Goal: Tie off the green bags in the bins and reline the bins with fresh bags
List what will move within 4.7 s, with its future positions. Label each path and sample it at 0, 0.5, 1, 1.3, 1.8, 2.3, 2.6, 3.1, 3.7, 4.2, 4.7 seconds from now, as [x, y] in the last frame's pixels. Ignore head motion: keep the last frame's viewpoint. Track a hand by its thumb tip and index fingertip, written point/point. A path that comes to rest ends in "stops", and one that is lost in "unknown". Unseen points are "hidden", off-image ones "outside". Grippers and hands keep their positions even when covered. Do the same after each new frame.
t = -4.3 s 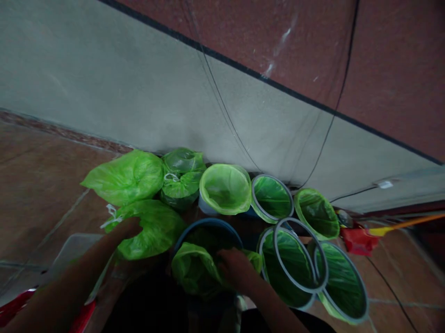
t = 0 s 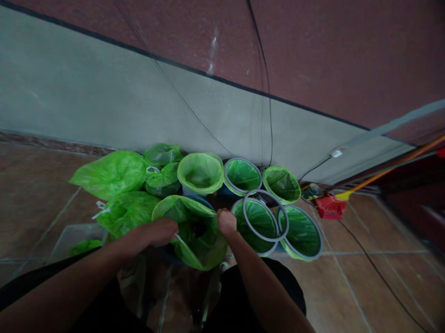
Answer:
filled green drawstring bag: [193, 233] [189, 233] [189, 231] [189, 227] [179, 234] [179, 235] [182, 239] [184, 233] [184, 236] stops
right hand: [218, 216]/[218, 218] [212, 208]/[210, 208] [218, 200]/[218, 202] [214, 199]/[215, 203] [202, 199]/[204, 201] [189, 204]/[190, 211] [207, 194]/[207, 197] [205, 225]/[208, 227] [201, 216]/[203, 225] [198, 210]/[201, 221] [195, 215]/[193, 215]

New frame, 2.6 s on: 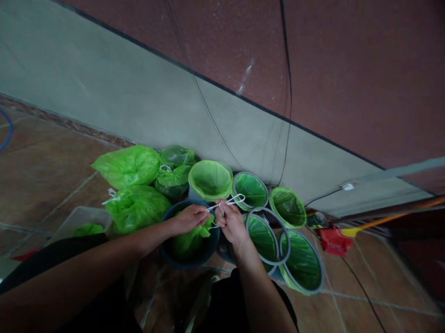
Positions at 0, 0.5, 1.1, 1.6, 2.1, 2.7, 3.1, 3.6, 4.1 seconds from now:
left hand: [212, 215]/[208, 222] [203, 202]/[201, 209] [209, 212]/[207, 219] [210, 232]/[206, 239] [213, 221]/[205, 233] [209, 217]/[204, 227] [203, 227]/[203, 232] [203, 224]/[212, 223] [205, 221]/[214, 216]
right hand: [221, 201]/[219, 205] [209, 232]/[213, 234] [209, 222]/[209, 231] [209, 216]/[209, 227] [204, 220]/[201, 219] [206, 222]/[208, 231] [201, 236]/[203, 243] [205, 220]/[202, 221] [208, 220]/[205, 217]

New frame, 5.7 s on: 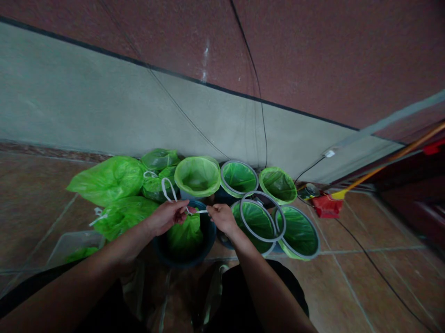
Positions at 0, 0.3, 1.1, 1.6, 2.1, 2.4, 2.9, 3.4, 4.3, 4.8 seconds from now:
left hand: [191, 202]/[184, 213] [200, 223]/[201, 221] [195, 213]/[193, 214] [193, 216]/[196, 215] [195, 214]/[196, 216] [197, 217]/[196, 221] [196, 216]/[193, 220] [196, 218]/[192, 222] [198, 224]/[192, 229] [194, 204]/[189, 216]
right hand: [206, 207]/[210, 218] [196, 209]/[200, 221] [195, 218]/[196, 222] [196, 220]/[197, 227] [193, 220]/[193, 225] [199, 218]/[195, 219] [200, 219]/[196, 222] [208, 217]/[204, 219] [203, 207]/[207, 203] [191, 220]/[190, 219]

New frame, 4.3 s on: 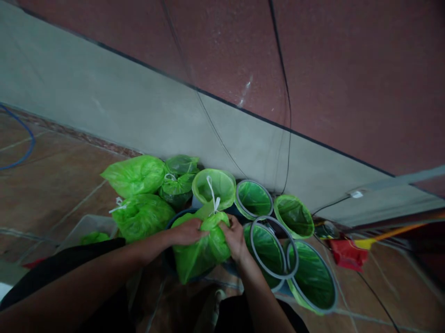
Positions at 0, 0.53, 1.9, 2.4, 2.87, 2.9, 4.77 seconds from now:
filled green drawstring bag: [200, 244] [193, 251] [136, 207] [137, 201] stops
empty green bin liner: [95, 238] [95, 238] [95, 238] [95, 238] hidden hidden [109, 221]
left hand: [211, 236]/[204, 240] [212, 216]/[204, 227] unknown
right hand: [219, 221]/[221, 217] [205, 231]/[203, 229] [143, 225]/[147, 217] [166, 291]/[164, 294] [172, 307]/[169, 308] [175, 305]/[172, 306] [142, 284]/[144, 285]

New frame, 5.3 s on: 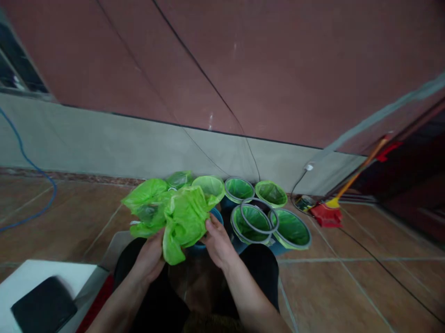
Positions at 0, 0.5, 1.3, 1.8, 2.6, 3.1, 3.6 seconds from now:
empty green bin liner: [185, 220] [213, 232] [220, 235] [214, 237] [212, 244] [203, 238] [214, 238]
left hand: [177, 228]/[175, 230] [169, 245]/[171, 243] unknown
right hand: [205, 221]/[200, 215] [264, 222]/[263, 220] [315, 232]/[315, 233] [206, 238]/[204, 256] [223, 219]/[222, 237] [216, 245]/[210, 239] [259, 220]/[256, 219]

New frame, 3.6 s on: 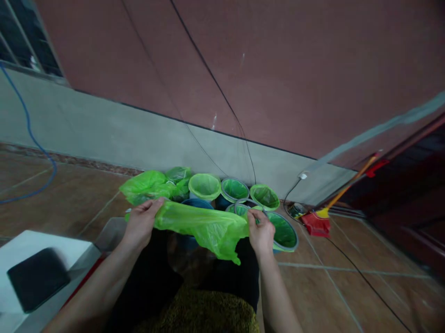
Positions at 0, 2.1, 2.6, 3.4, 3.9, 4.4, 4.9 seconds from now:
empty green bin liner: [205, 227] [188, 268] [172, 247] [172, 221] [180, 219] [178, 227] [195, 244]
right hand: [248, 213]/[246, 213] [244, 253]/[246, 250] [256, 240]/[257, 237] [262, 215]/[258, 220] [273, 203]/[268, 214] [270, 197]/[266, 198] [276, 203]/[275, 203]

